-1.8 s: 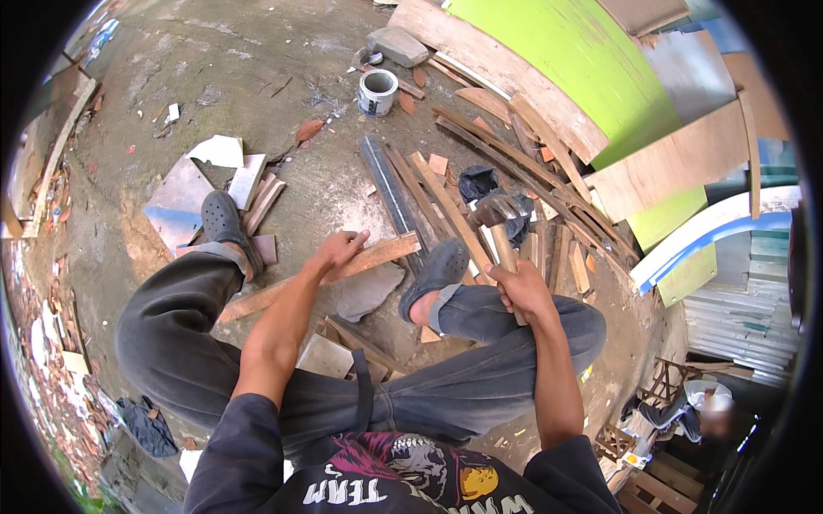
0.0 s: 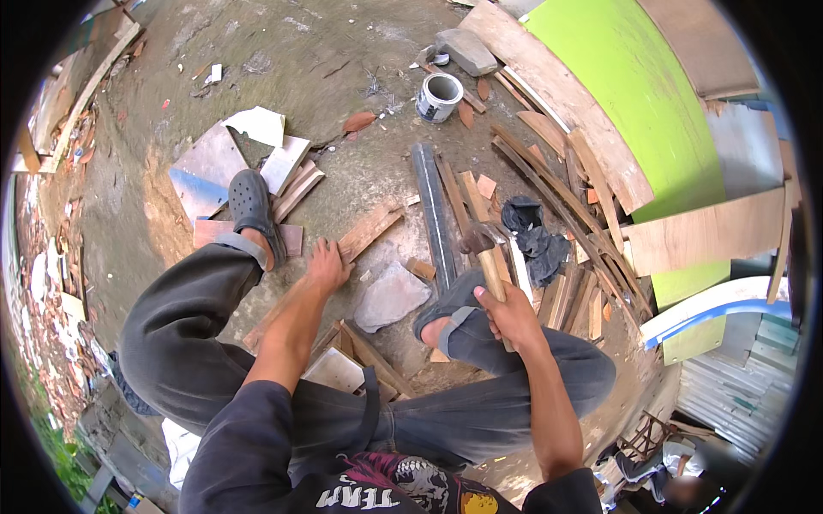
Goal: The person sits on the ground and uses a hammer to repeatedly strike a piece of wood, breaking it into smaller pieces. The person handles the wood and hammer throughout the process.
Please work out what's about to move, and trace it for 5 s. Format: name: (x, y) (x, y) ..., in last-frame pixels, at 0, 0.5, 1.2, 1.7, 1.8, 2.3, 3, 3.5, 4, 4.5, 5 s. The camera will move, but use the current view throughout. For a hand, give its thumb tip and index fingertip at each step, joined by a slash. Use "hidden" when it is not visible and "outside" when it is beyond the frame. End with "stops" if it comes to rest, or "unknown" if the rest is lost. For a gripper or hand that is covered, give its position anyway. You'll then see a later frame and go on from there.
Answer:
claw hammer with wooden handle: (491, 274) (473, 206) (451, 215) (477, 204) (483, 210) (432, 244) (430, 253) (403, 247) (398, 240) (509, 288) (489, 277)
light brown wooden plank: (328, 263) (324, 259) (319, 256) (319, 256) (319, 256) (319, 256) (319, 256) (319, 256) (319, 256) (320, 269) (314, 275)
left hand: (353, 263)/(332, 241) (357, 262)/(338, 241) (357, 264)/(337, 244) (357, 267)/(338, 246) (358, 267)/(339, 245) (355, 265)/(337, 243) (351, 262)/(330, 241) (349, 259)/(330, 238) (347, 262)/(325, 241) (377, 257)/(363, 231) (419, 277)/(422, 261)
right hand: (478, 289)/(484, 302) (452, 208)/(459, 222) (442, 224)/(451, 232) (457, 210)/(463, 220) (462, 210)/(465, 221) (421, 244)/(426, 254) (406, 249)/(406, 259) (393, 252)/(397, 260) (379, 248)/(384, 255) (495, 302)/(502, 316) (478, 293)/(487, 301)

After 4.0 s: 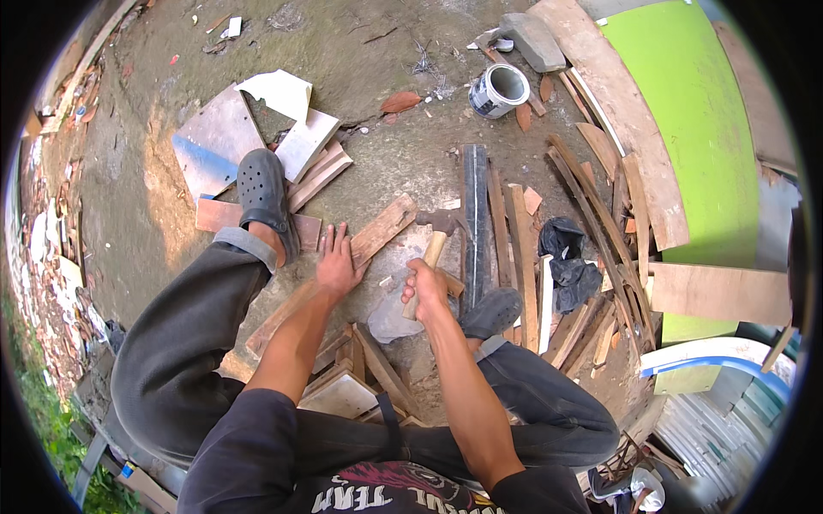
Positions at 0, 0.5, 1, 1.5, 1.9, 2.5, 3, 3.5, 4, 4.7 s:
claw hammer with wooden handle: (431, 257) (544, 345) (525, 323) (515, 319) (510, 320) (457, 309) (414, 252) (418, 229) (426, 226) (429, 222)
small wooden block: (450, 283) (450, 283) (449, 277) (390, 225) (371, 238) (387, 241) (378, 234) stops
left hand: (368, 262)/(346, 235) (403, 266)/(390, 234) (443, 289)/(449, 271) (377, 250)/(392, 233) (378, 263)/(350, 223) (392, 261)/(371, 215) (379, 250)/(373, 220) (365, 274)/(345, 239) (370, 286)/(348, 242) unknown
right hand: (409, 263)/(413, 270) (527, 358)/(529, 370) (511, 341)/(515, 345) (501, 336)/(508, 338) (497, 338)/(505, 339) (457, 333)/(453, 309) (423, 242)/(422, 248) (432, 215)/(428, 222) (442, 210)/(434, 219) (443, 206)/(437, 217)

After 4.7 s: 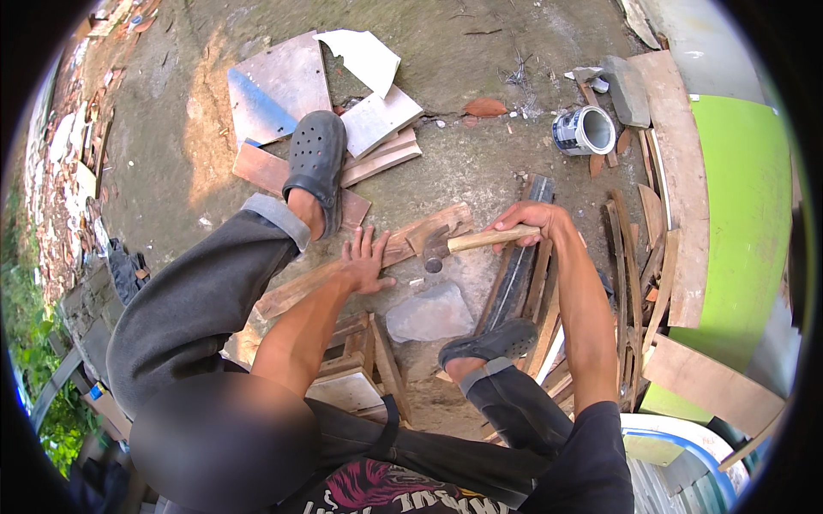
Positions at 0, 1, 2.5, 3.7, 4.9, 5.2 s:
claw hammer with wooden handle: (478, 239) (461, 256) (456, 257) (480, 235) (472, 242) (466, 239)
dark gray beam with white stripe: (518, 256) (518, 256) (518, 256) (518, 256) (498, 260) (511, 274)
right hand: (498, 229)/(487, 236) (478, 260)/(486, 262) (461, 260)/(495, 255) (514, 288)/(523, 267) (473, 325)/(506, 316) (494, 329)/(522, 320)

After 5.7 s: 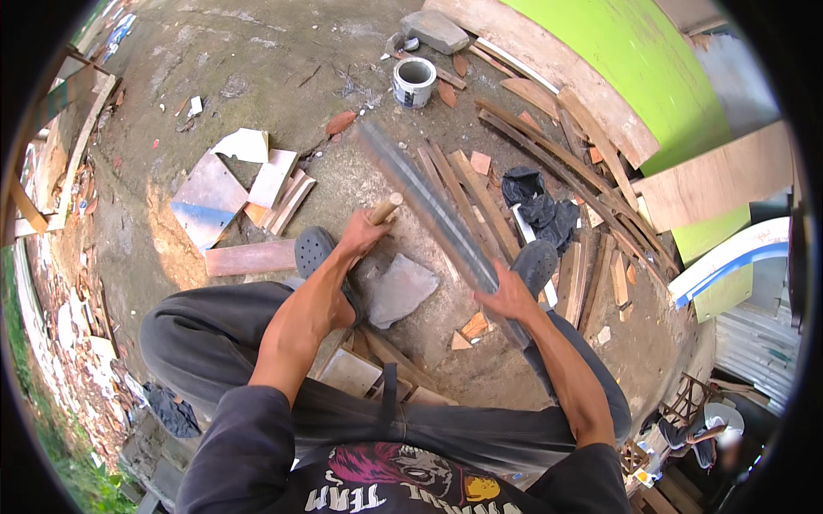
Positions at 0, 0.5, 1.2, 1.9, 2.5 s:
claw hammer with wooden handle: (379, 213) (370, 220) (372, 221) (367, 226) (364, 227)
dark gray beam with white stripe: (446, 227) (443, 210) (496, 200) (421, 224) (473, 192)
left hand: (395, 225)/(387, 228) (385, 229)/(380, 229) (387, 232)/(383, 232) (382, 233)/(379, 233) (380, 237)/(374, 237)
right hand: (479, 292)/(498, 261) (472, 285)/(489, 254) (483, 268)/(507, 244) (470, 300)/(485, 262) (485, 266)/(507, 232)

